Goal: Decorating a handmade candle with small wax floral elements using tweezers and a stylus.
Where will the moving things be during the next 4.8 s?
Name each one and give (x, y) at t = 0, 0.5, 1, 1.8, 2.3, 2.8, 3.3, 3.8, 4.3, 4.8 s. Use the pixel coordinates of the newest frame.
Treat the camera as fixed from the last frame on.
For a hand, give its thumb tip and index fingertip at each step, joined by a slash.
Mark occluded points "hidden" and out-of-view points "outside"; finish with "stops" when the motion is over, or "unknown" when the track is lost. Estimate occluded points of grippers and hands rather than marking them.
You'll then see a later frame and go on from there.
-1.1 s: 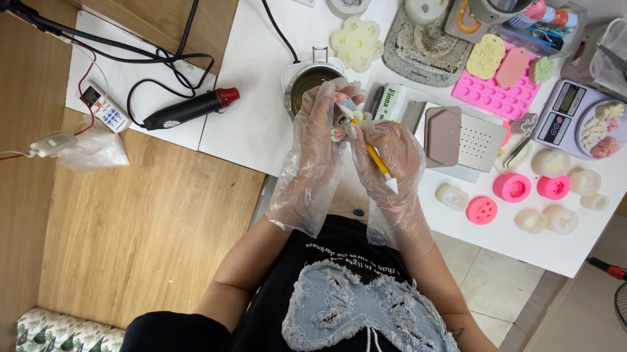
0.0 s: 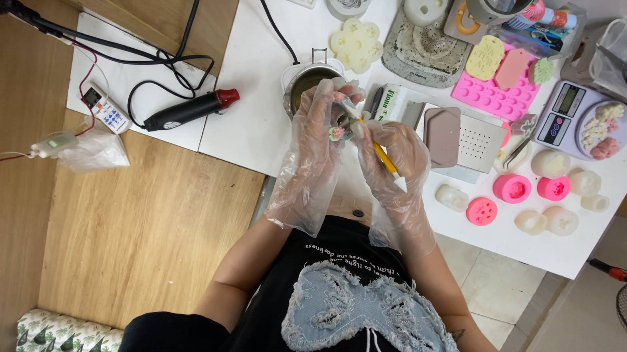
small blue candle with wax flowers: (343, 117) (343, 117) (342, 119) (332, 124) (332, 117) (309, 134) (285, 152) (314, 169) (327, 165) (320, 151)
yellow stylus with white tips: (375, 149) (372, 146) (368, 147) (377, 132) (372, 129) (382, 126) (374, 146) (356, 141) (362, 135) (363, 143)
left hand: (327, 90)/(333, 95) (318, 84)/(338, 97) (319, 87)/(336, 98) (319, 94)/(323, 100) (316, 88)/(320, 85) (323, 86)/(314, 75) (297, 137)/(298, 127) (318, 161)/(330, 152) (335, 159)/(341, 146) (329, 147)/(333, 131)
right hand: (359, 125)/(374, 140) (357, 126)/(371, 141) (351, 129)/(364, 139) (361, 123)/(363, 124) (356, 122)/(358, 124) (372, 123)/(378, 116) (364, 144)/(372, 139) (347, 138)/(351, 133) (358, 130)/(358, 133) (356, 139)/(359, 137)

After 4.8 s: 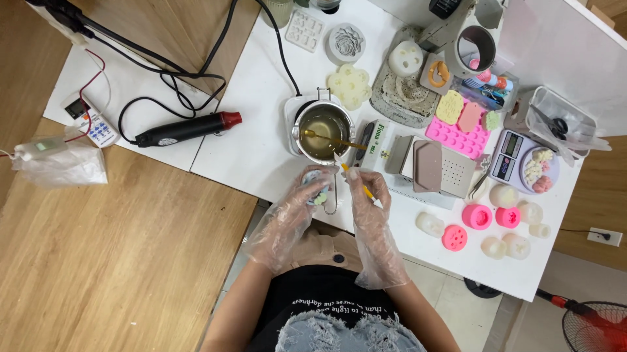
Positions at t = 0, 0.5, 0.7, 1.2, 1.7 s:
right hand: (353, 176)/(353, 175) (353, 171)/(353, 174) (346, 179)/(348, 178) (367, 161)/(358, 166) (357, 175)/(355, 182)

